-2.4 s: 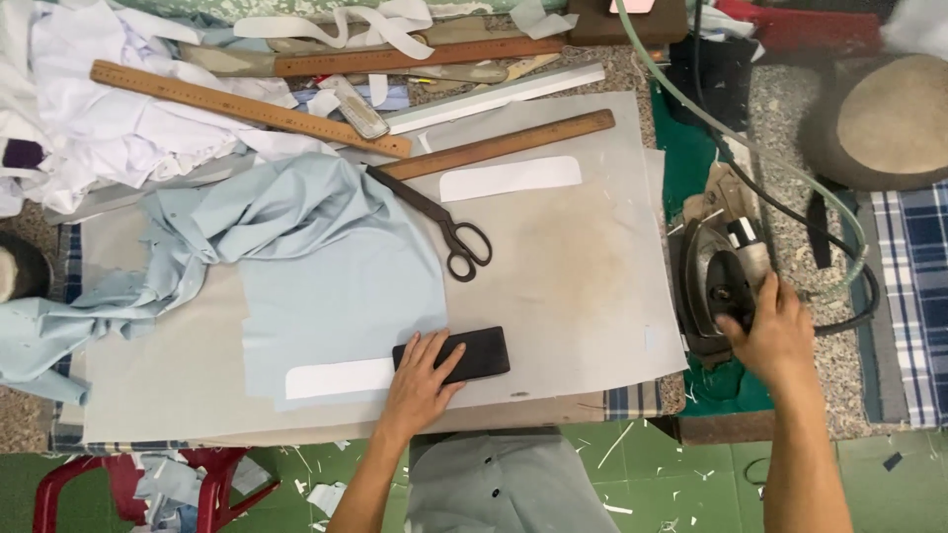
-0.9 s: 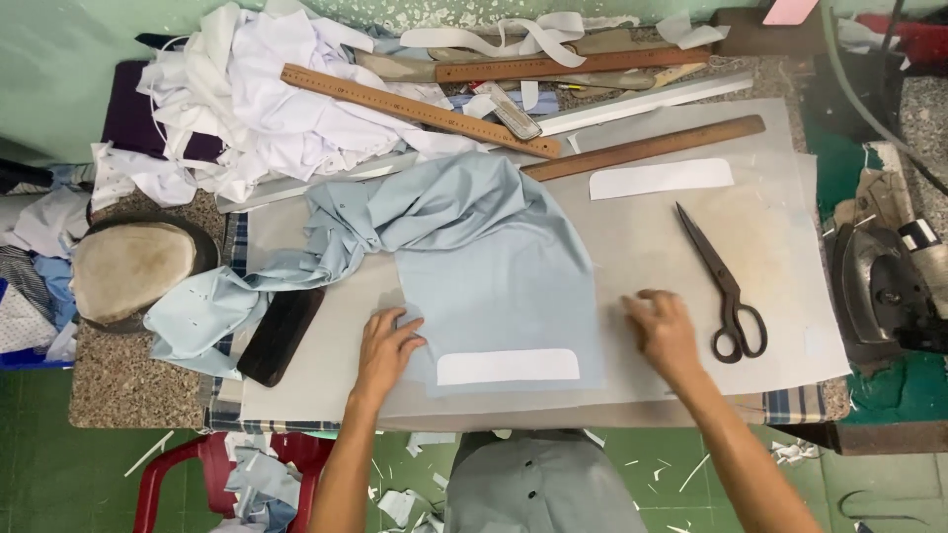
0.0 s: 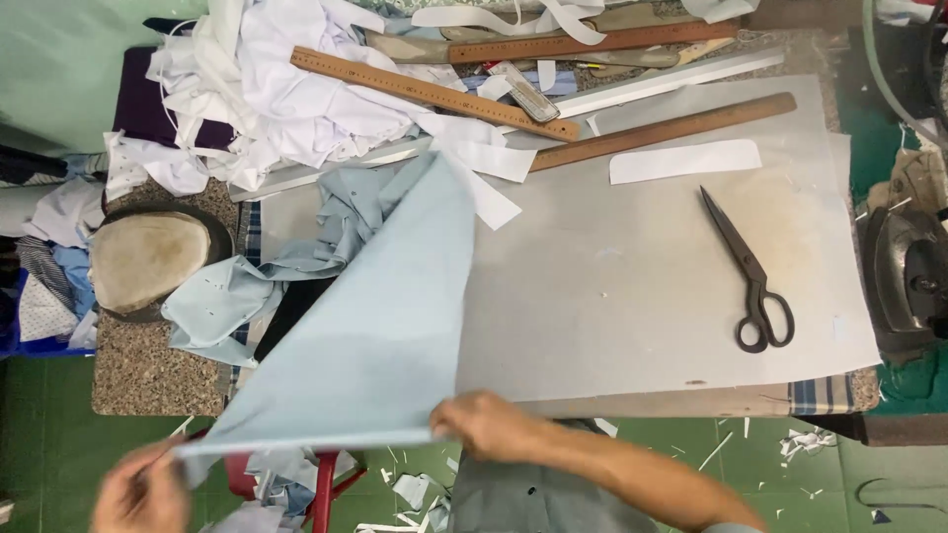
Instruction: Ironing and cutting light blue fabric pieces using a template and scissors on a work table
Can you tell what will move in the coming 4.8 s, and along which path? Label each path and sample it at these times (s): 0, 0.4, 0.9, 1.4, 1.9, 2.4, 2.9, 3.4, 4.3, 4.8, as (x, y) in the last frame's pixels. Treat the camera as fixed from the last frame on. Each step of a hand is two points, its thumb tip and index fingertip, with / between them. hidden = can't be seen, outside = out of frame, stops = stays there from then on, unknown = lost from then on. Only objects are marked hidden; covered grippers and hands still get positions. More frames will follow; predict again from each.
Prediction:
large light blue fabric: (348, 311) (394, 291) (403, 282) (394, 283) (393, 272) (390, 277) (408, 288) (415, 291) (418, 281) (424, 276)
white cuff template on blue fabric strip: (487, 343) (470, 337) (494, 315) (498, 308) (505, 304) (504, 302) (520, 301) (530, 316) (519, 305) (529, 294)
long white interfacing strip: (486, 181) (486, 181) (486, 181) (486, 181) (486, 181) (545, 135) (557, 180) stops
left hand: (176, 455)/(176, 448) (427, 243)/(419, 244) (526, 347)/(507, 314) (517, 329)/(495, 286) (508, 324)/(485, 286) (452, 390)/(451, 378) (450, 399)/(464, 404) (527, 280)/(514, 256) (528, 336)/(513, 289) (543, 326)/(528, 278)
right hand: (441, 432)/(436, 425) (548, 379)/(547, 380) (551, 340)/(551, 305) (529, 376)/(529, 340) (524, 235)/(534, 219) (591, 135)/(621, 111) (569, 414)/(547, 370) (571, 417)/(558, 372) (555, 401)/(552, 359) (568, 392)/(567, 347)

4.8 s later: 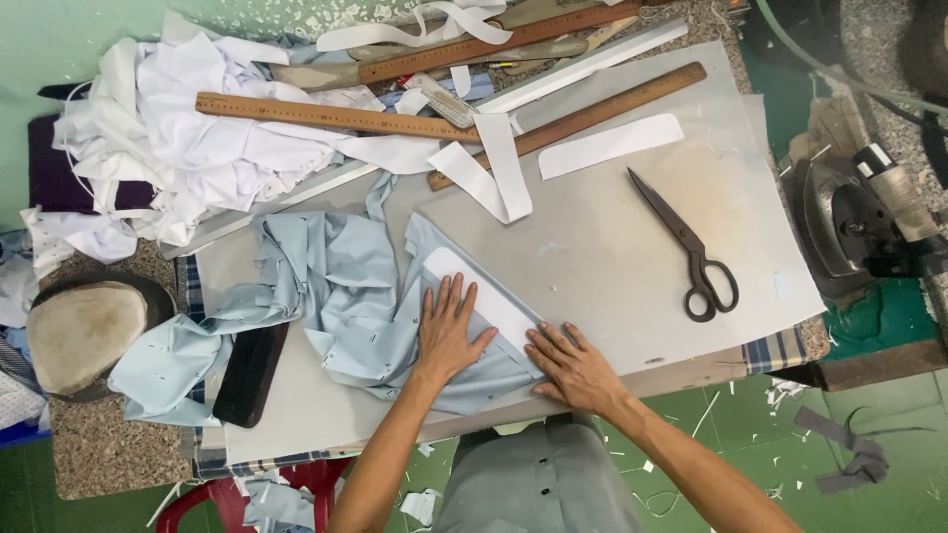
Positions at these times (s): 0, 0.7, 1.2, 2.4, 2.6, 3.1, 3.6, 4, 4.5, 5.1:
steam iron: (855, 215) (855, 215) (855, 215) (855, 215) (842, 219) (855, 223) (680, 311) (621, 280) (623, 281) (615, 278)
large light blue fabric: (363, 303) (373, 309) (377, 302) (380, 308) (370, 299) (379, 303) (380, 307) (388, 306) (390, 310) (382, 302)
white cuff template on blue fabric strip: (483, 299) (490, 279) (494, 287) (505, 286) (510, 281) (500, 286) stops
left hand: (497, 330)/(475, 285) (385, 256)/(379, 221) (516, 386)/(497, 345) (524, 303)/(497, 263) (521, 303)/(499, 262) (484, 363)/(460, 328) (466, 405)/(463, 394) (469, 402)/(466, 400) (469, 407)/(468, 405) (470, 325)/(462, 306)
right hand: (531, 391)/(524, 347) (504, 348)/(499, 312) (539, 379)/(536, 340) (708, 272)/(721, 242) (893, 205)/(932, 177) (878, 194)/(921, 189) (680, 301)/(699, 262) (593, 274)/(608, 232) (536, 413)/(524, 363) (589, 270)/(613, 241)

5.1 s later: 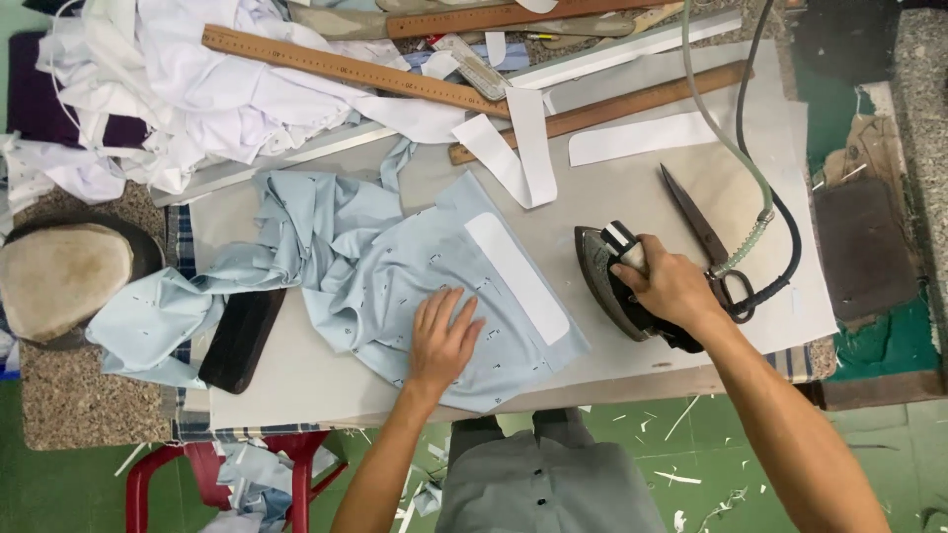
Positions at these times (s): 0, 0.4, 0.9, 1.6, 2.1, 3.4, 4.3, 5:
steam iron: (634, 284) (582, 330) (522, 253) (513, 234) (544, 278) (497, 237) (735, 377) (872, 245)
black wooden pressing block: (241, 339) (241, 339) (241, 339) (241, 339) (241, 339) (220, 363) (560, 319) (522, 212)
long white interfacing strip: (515, 157) (519, 142) (396, 54) stops
left hand: (482, 318)/(476, 299) (539, 194)/(537, 192) (404, 192)/(366, 160) (568, 376)/(554, 335) (608, 412)/(596, 374) (246, 372)/(194, 369) (552, 346)/(591, 321) (513, 230)/(549, 194)
right hand: (612, 275)/(638, 246) (570, 327)/(592, 304) (505, 239)/(528, 225) (517, 246)/(518, 194) (516, 256)/(542, 259) (455, 197)/(488, 203) (783, 351)/(795, 348) (924, 275)/outside

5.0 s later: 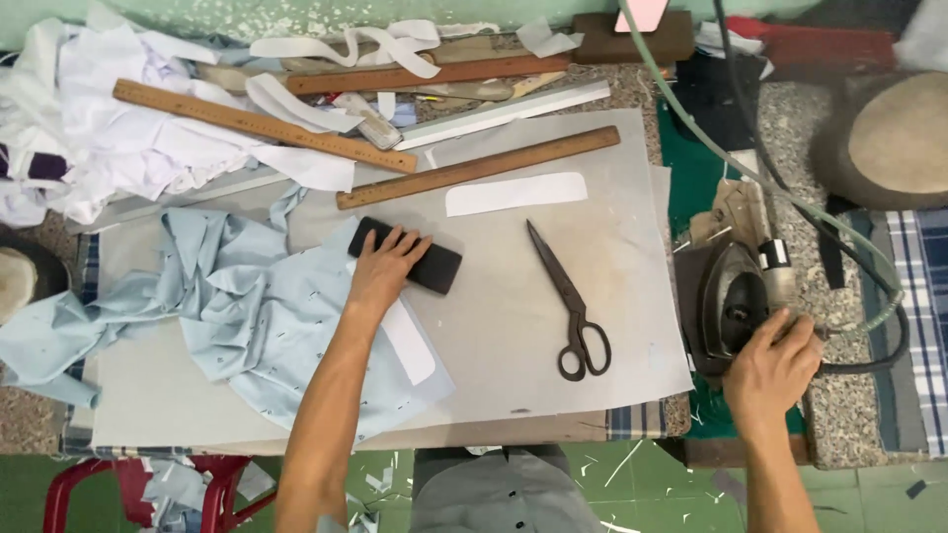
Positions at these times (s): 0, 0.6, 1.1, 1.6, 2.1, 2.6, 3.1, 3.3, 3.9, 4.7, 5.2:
large black scissors: (572, 302) (571, 307) (513, 444) (465, 500) (429, 470) (407, 433) (387, 391) (382, 380) (352, 335) (337, 303) (418, 360)
black wooden pressing block: (404, 255) (433, 227) stops
large light blue fabric: (252, 303) (252, 303) (253, 307) (251, 308) (251, 314) (243, 317) (243, 313) (240, 311) (237, 305) (237, 310) (190, 306)
left hand: (396, 271)/(430, 239) (367, 383)/(351, 358) (382, 417)/(362, 381) (369, 423)/(366, 409) (359, 421)/(360, 413) (359, 420)/(361, 412) (355, 420)/(359, 413) (362, 416)/(359, 411) (374, 393)/(355, 407) (376, 393)/(356, 405) (231, 364)/(219, 357)
right hand: (752, 339)/(778, 309) (576, 370)/(590, 328) (515, 507)/(519, 488) outside (437, 519)/(441, 514) (415, 484)/(426, 488) (394, 434)/(410, 451) (385, 423)/(397, 422) (362, 369)/(373, 390) (343, 326)/(361, 351) (426, 395)/(432, 425)

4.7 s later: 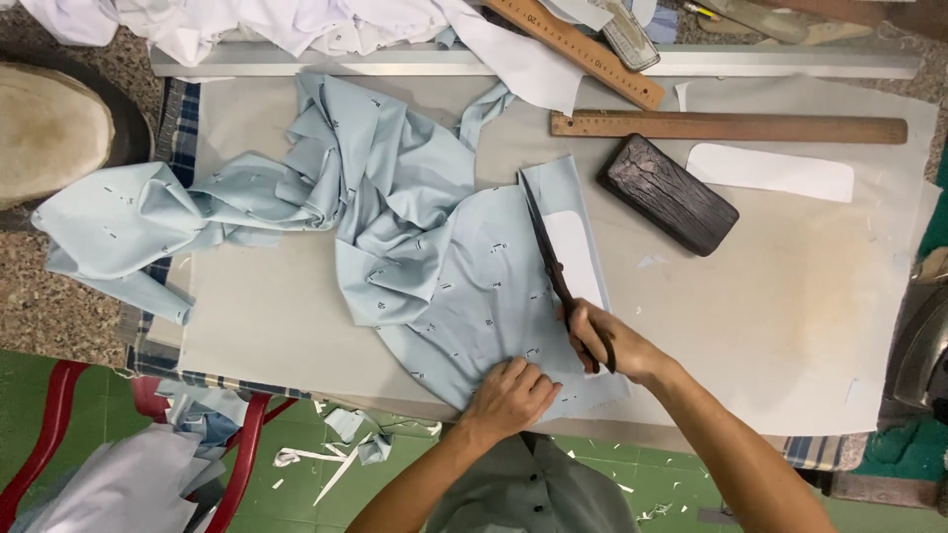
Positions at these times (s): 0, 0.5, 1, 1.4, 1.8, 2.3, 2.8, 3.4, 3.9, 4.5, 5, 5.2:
large black scissors: (555, 272) (714, 417) (734, 494) (581, 488) (557, 476) (568, 451) (585, 437) (463, 260) (493, 202) (504, 195) (527, 195) (521, 216)
large light blue fabric: (400, 244) (325, 224) (356, 206) stops
white cuff template on blue fabric strip: (575, 274) (575, 274) (575, 274) (571, 292) stops
left hand: (560, 381)/(537, 390) (384, 311)/(360, 296) (495, 300)/(489, 277) (528, 249)/(559, 202) (541, 256)/(571, 206) (538, 255)/(567, 203) (533, 253)/(559, 203) (513, 186)/(538, 169) stops
right hand: (571, 306)/(568, 334) (693, 422)/(658, 443) (686, 493)/(644, 476) (508, 504)/(479, 498) (478, 477)/(446, 440) (490, 438)/(462, 423) (508, 428)/(481, 414) (401, 281)/(377, 274) (431, 230)/(409, 225) (434, 216)/(405, 228) (454, 219)/(425, 225) (451, 253)/(425, 245)

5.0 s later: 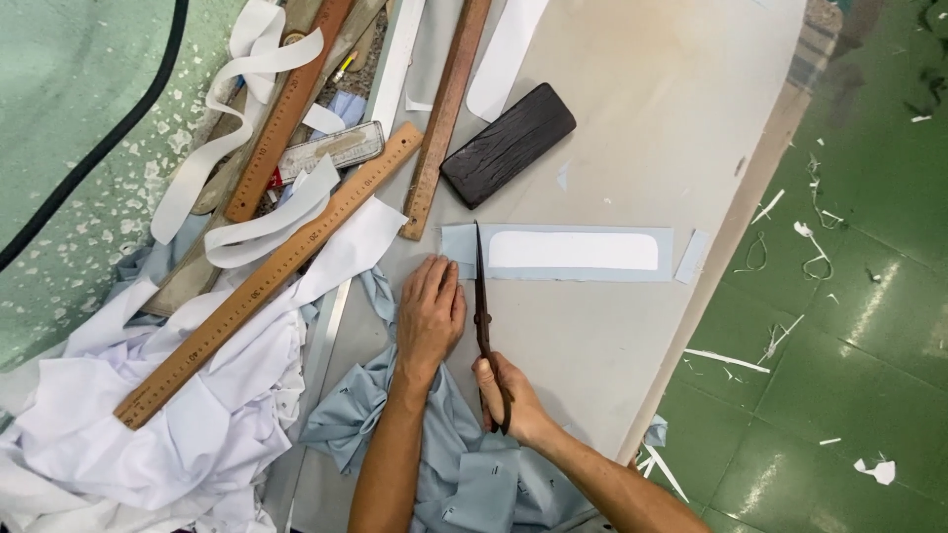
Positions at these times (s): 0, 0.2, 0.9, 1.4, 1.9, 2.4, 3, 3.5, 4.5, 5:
large black scissors: (483, 321) (501, 339) (714, 189) outside (786, 5) outside outside outside stops
large light blue fabric: (440, 444) (440, 444) (440, 444) (440, 444) (440, 444) (440, 444) (447, 505) (515, 474) (503, 353) (506, 363)
white cuff template on blue fabric strip: (572, 250) (572, 250) (572, 250) (572, 250) (538, 266) (259, 261) stops
left hand: (458, 286)/(455, 264) (456, 288)/(455, 266) (465, 274)/(459, 279) (551, 323)/(545, 278) (567, 255)/(572, 249) (521, 237)/(468, 239) (527, 442)/(483, 488) (621, 355)/(621, 335) (613, 376)/(566, 381) (580, 365)/(539, 371)
right hand: (477, 362)/(473, 381) (508, 381)/(490, 388) (710, 235)/(684, 232) (729, 48)/(736, 75) (758, 66)/(742, 80) (693, 54)/(701, 10) (659, 12)/outside (661, 171)/(647, 151) (549, 307)/(546, 302) (595, 278)/(522, 257)

